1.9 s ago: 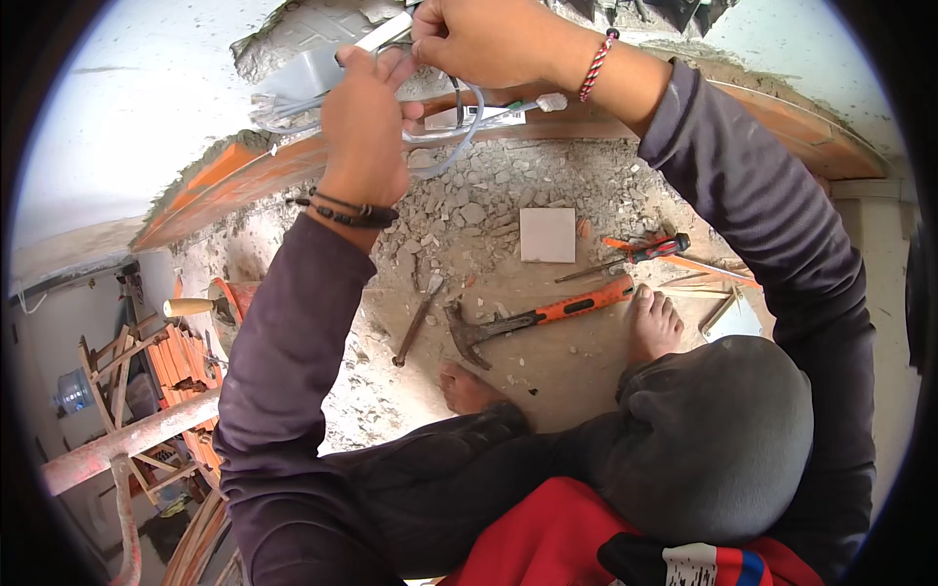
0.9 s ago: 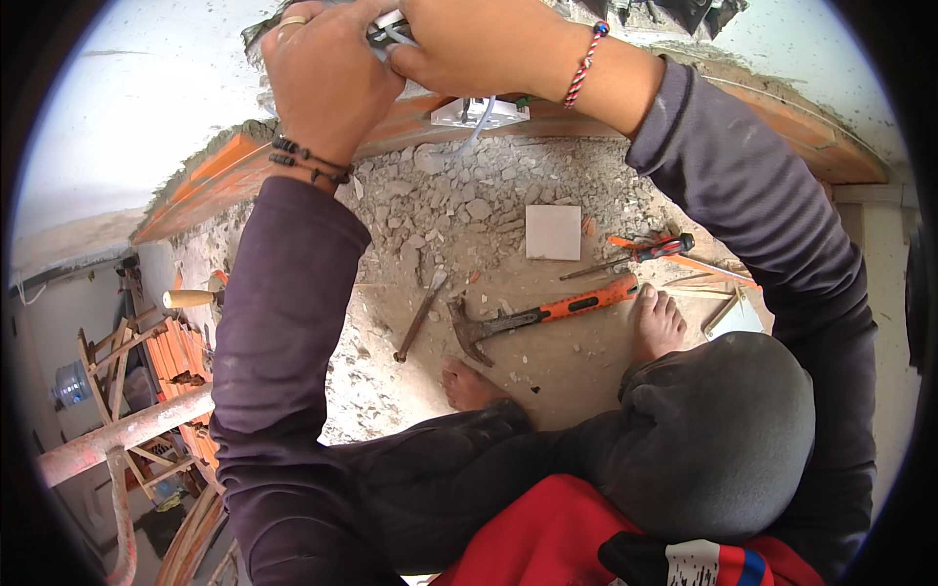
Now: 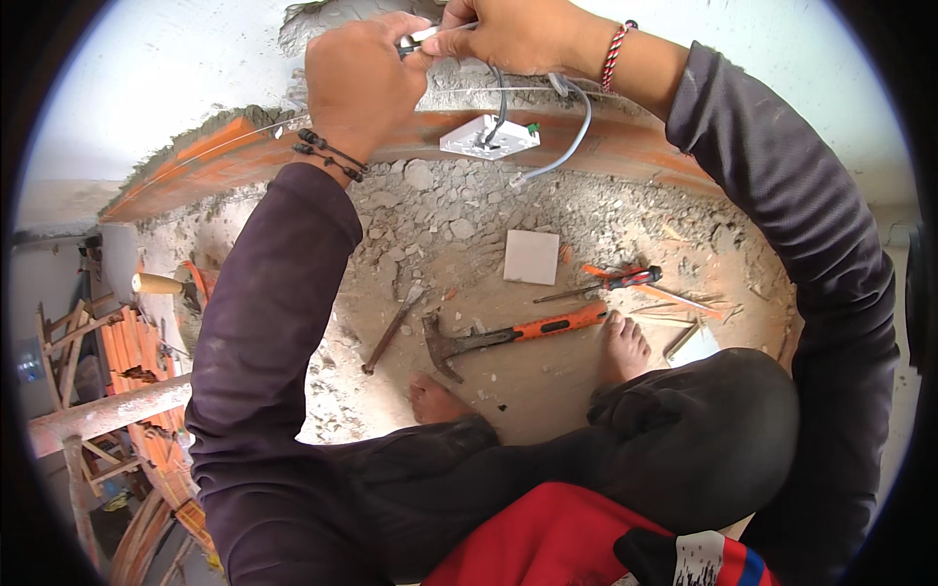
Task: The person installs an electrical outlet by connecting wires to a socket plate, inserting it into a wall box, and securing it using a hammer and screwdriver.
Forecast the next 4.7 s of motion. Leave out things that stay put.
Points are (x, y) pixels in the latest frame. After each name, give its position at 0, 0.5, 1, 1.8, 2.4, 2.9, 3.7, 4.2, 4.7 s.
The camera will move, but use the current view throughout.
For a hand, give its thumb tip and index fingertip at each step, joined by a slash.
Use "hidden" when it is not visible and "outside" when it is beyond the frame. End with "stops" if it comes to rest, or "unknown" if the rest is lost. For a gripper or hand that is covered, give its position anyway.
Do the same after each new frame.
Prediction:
small white connector box with short plug lead: (421, 35) (431, 35) (430, 30) (425, 37) hidden hidden hidden hidden (444, 39)
white socket plate with green connectors and black cord: (488, 139) (488, 139) (488, 139) (501, 133) (488, 132) (499, 123) (489, 139) (435, 155) (441, 141)
grey-blue cable with clear plug: (586, 120) (574, 121) (576, 118) (577, 110) (584, 108) (575, 108) (562, 116) (546, 122) (541, 133)
left hand: (435, 49)/(416, 24) (445, 52)/(428, 26) (437, 37)/(423, 26) (470, 61)/(479, 62) (427, 19)/(459, 38) (418, 20)/(456, 62) (413, 34)/(412, 67) (411, 57)/(383, 63) (445, 12)/(446, 47)
right hand: (445, 31)/(462, 38) (454, 33)/(470, 52) (450, 25)/(470, 55) (456, 34)/(461, 35) (457, 23)/(462, 26) (469, 26)/(460, 24) (449, 25)/(448, 20) (457, 38)/(459, 37) (465, 43)/(457, 39)

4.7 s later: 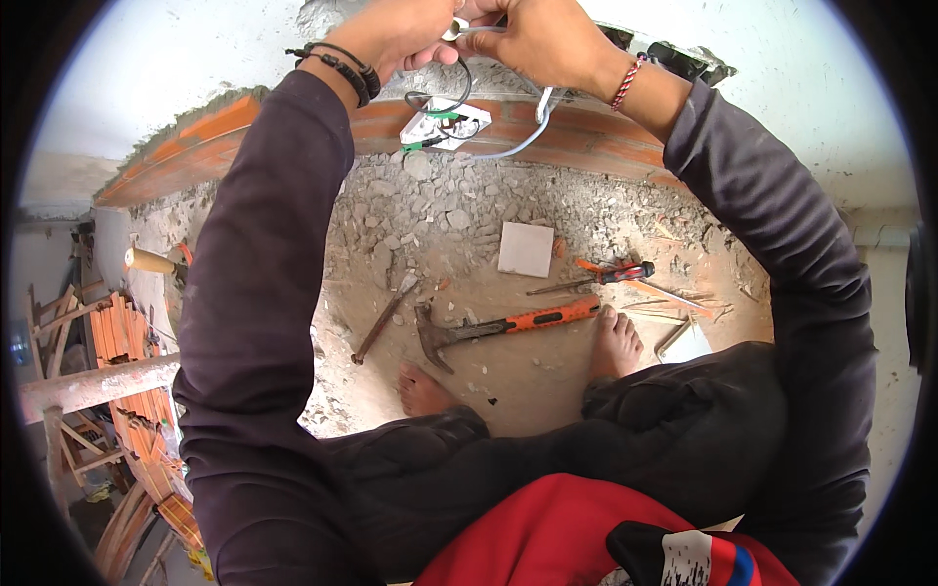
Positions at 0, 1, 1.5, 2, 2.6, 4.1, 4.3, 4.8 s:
small white connector box with short plug lead: (456, 28) (460, 23) (466, 31) (474, 32) (471, 22) (472, 60) (469, 63) (453, 60)
grey-blue cable with clear plug: (544, 120) (551, 120) (556, 123) (571, 124) (573, 124) (522, 104) stops
left hand: (458, 3)/(457, 36) (477, 28)/(472, 35) (465, 15)/(470, 28) (472, 19)/(474, 25) (477, 14)/(485, 24) (465, 39)/(493, 48) (465, 32)/(497, 48) (445, 39)/(474, 48)
right hand: (477, 31)/(469, 28) (488, 36)/(480, 50) (506, 33)/(494, 54) (513, 50)/(496, 57) (519, 42)/(509, 66) (521, 138)/(520, 133) (535, 87)/(531, 98) (582, 30)/(553, 57)

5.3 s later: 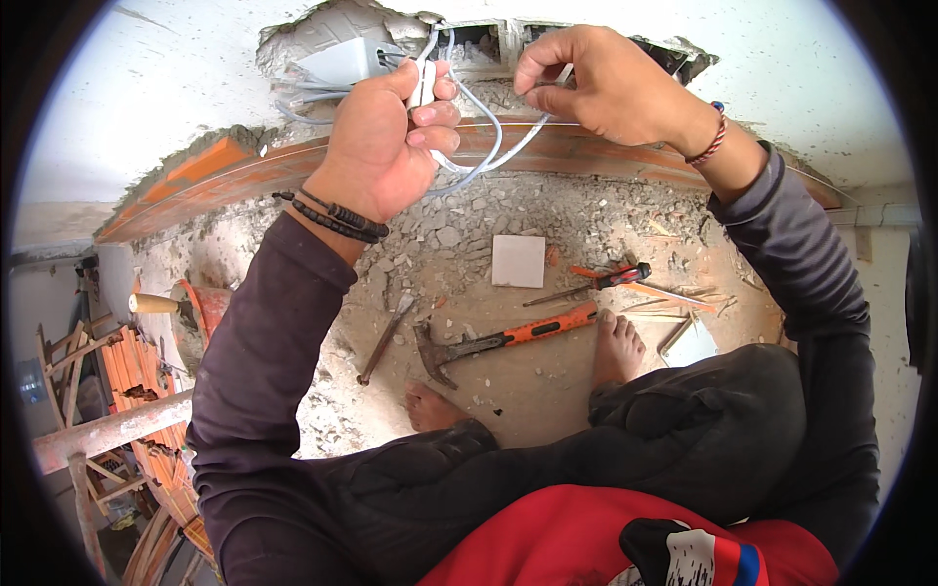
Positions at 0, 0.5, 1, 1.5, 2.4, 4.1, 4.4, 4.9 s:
small white connector box with short plug lead: (422, 85) (421, 95) (427, 94) (430, 101) (452, 111) (436, 118) stops
screwdriver with red and black handle: (595, 283) (595, 283) (595, 283) (595, 283) (595, 283) (578, 195) (577, 198) (583, 169)
grey-blue cable with clear plug: (495, 125) (495, 125) (495, 125) (494, 121) (469, 127) (444, 84) (445, 92) (450, 101)
left hand: (411, 61)/(447, 68) (424, 71)/(441, 78) (422, 66)/(443, 82) (422, 66)/(453, 87) (470, 84)/(477, 93) (467, 135)/(443, 97) (463, 138)/(440, 97) (463, 145)/(432, 96)
right hand: (532, 93)/(531, 90) (514, 141)/(516, 138) (472, 178)/(470, 174) (487, 108)/(467, 136) (535, 192)/(550, 197) (570, 192)/(532, 170) (568, 181)/(520, 175) (574, 166)/(543, 170)

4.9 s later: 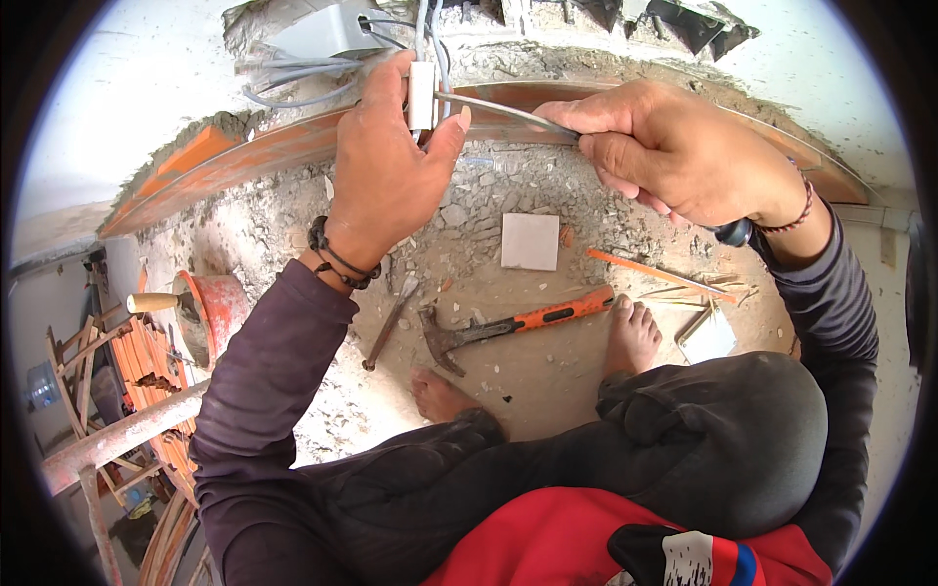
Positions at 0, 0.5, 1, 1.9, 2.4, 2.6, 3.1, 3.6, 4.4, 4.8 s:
small white connector box with short plug lead: (422, 95) (414, 101) (443, 99) (467, 98) (475, 94) (496, 85) (495, 87) (499, 89) (473, 95) (459, 103)
screwdriver with red and black handle: (601, 146) (606, 149) (632, 142) (655, 149) (664, 149) (677, 167) (642, 120) (580, 121) (630, 141) (618, 157)
grey-blue cable with clear plug: (444, 70) (441, 90) (477, 98) (506, 100) (505, 105) (530, 108) (525, 106) (519, 103) (475, 96) (458, 100)
left hand: (460, 119)/(422, 66) (446, 117)/(434, 66) (439, 70)/(457, 59) (457, 74)/(487, 51) (468, 68)/(494, 57) (486, 56)/(512, 52) (471, 54)/(501, 57) (480, 52)/(503, 57) (452, 46)/(486, 57) (443, 64)/(472, 58)
right hand: (592, 145)/(555, 149) (593, 148)/(551, 121) (628, 147)/(574, 109) (659, 152)/(600, 107) (677, 161)/(616, 110) (690, 181)/(645, 128) (585, 114)/(584, 116) (517, 123)/(526, 124) (611, 138)/(593, 149) (603, 158)/(581, 169)

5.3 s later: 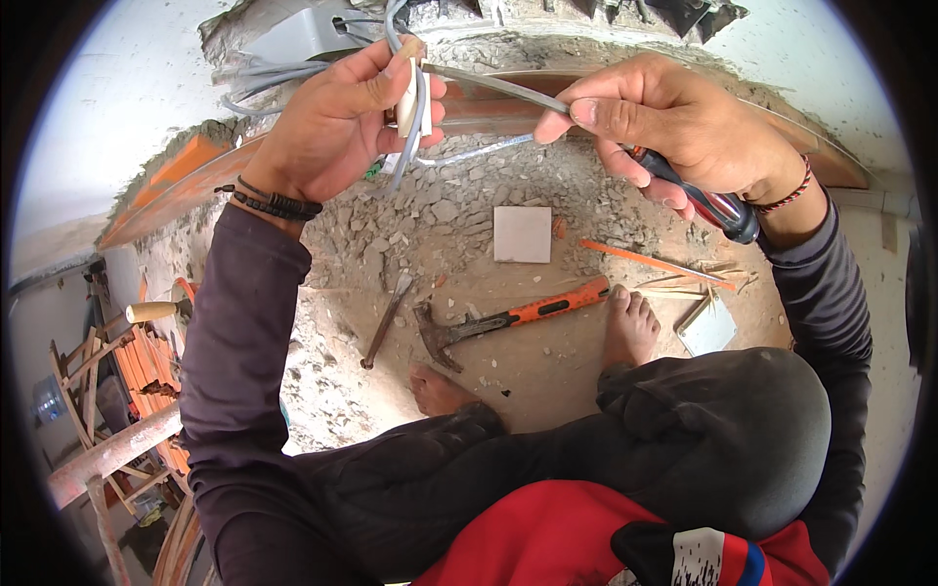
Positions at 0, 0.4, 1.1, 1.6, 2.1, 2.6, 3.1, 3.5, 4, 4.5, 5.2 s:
small white connector box with short plug lead: (415, 101) (415, 102) (410, 103) (394, 111) (355, 98) (405, 74) (432, 83) (454, 75) (454, 81) (426, 85) (407, 92)
screwdriver with red and black handle: (604, 126) (604, 115) (594, 65) (585, 72) (550, 89) (593, 130) (581, 134) (538, 117) (544, 111) (577, 130) (575, 125)
grey-blue cable with clear plug: (421, 97) (424, 96) (426, 106) (408, 108) (360, 154) (408, 125) (436, 100) (462, 90) (465, 93) (438, 88) (415, 92)
left hand: (392, 63)/(429, 47) (398, 62)/(431, 50) (399, 63)/(433, 53) (401, 75)/(423, 63) (380, 101)/(400, 81) (404, 83)/(420, 76) (420, 65)/(447, 60) (448, 46)/(472, 57) (464, 60)/(473, 62) (460, 108)/(427, 54) (432, 112)/(413, 61)
right hand: (580, 114)/(555, 144) (571, 85)/(551, 116) (572, 60)/(560, 69) (558, 82)/(544, 78) (532, 95)/(519, 85) (573, 127)/(570, 119) (506, 136)/(534, 134) (463, 132)/(498, 116) (479, 117)/(488, 102) (542, 136)/(557, 158) (554, 123)/(562, 140)

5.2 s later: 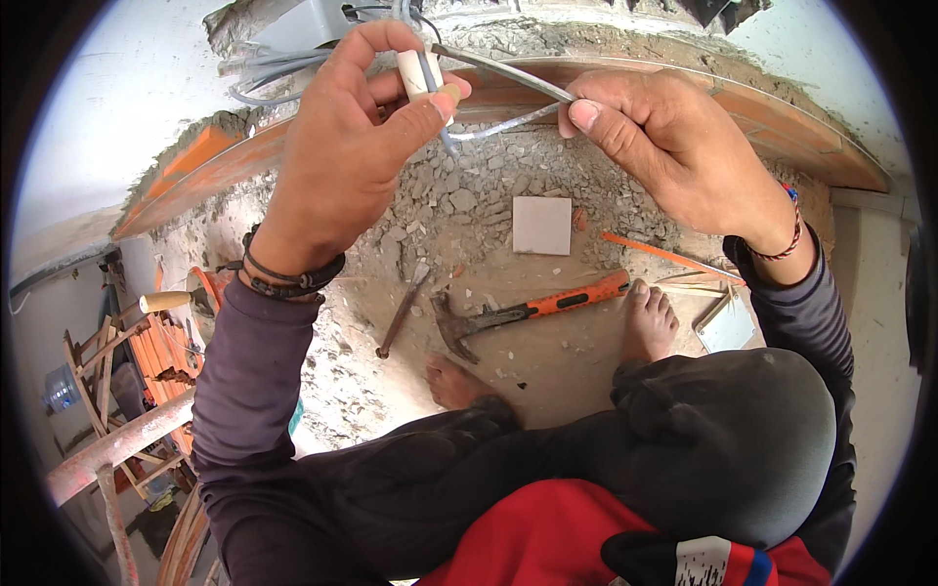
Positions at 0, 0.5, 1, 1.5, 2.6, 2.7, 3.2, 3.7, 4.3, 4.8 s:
small white connector box with short plug lead: (422, 79) (421, 78) (407, 81) (388, 86) (403, 78) (403, 77) (406, 66) (418, 63) (446, 76) (490, 86)
screwdriver with red and black handle: (598, 114) (599, 100) (589, 65) (564, 60) (511, 37) (514, 39) (602, 96) (533, 103) (566, 130) (673, 152)
grey-blue cable with clear plug: (431, 79) (434, 82) (421, 84) (403, 86) (413, 63) (414, 61) (413, 65) (423, 55) (439, 42) (466, 42)
left hand: (449, 100)/(429, 47) (448, 99)/(426, 51) (429, 103)/(417, 65) (416, 104)/(404, 74) (428, 100)/(411, 53) (432, 101)/(415, 50) (400, 73)/(391, 37) (407, 54)/(398, 23) (465, 59)/(456, 52) (516, 87)/(517, 94)
right hand: (576, 112)/(584, 130) (569, 99)/(591, 115) (564, 83)/(585, 87) (548, 94)/(566, 90) (403, 67)/(423, 61) (401, 71)/(420, 64) (482, 115)/(493, 107) (458, 117)/(452, 86) (501, 142)/(509, 124) (623, 153)/(624, 148)

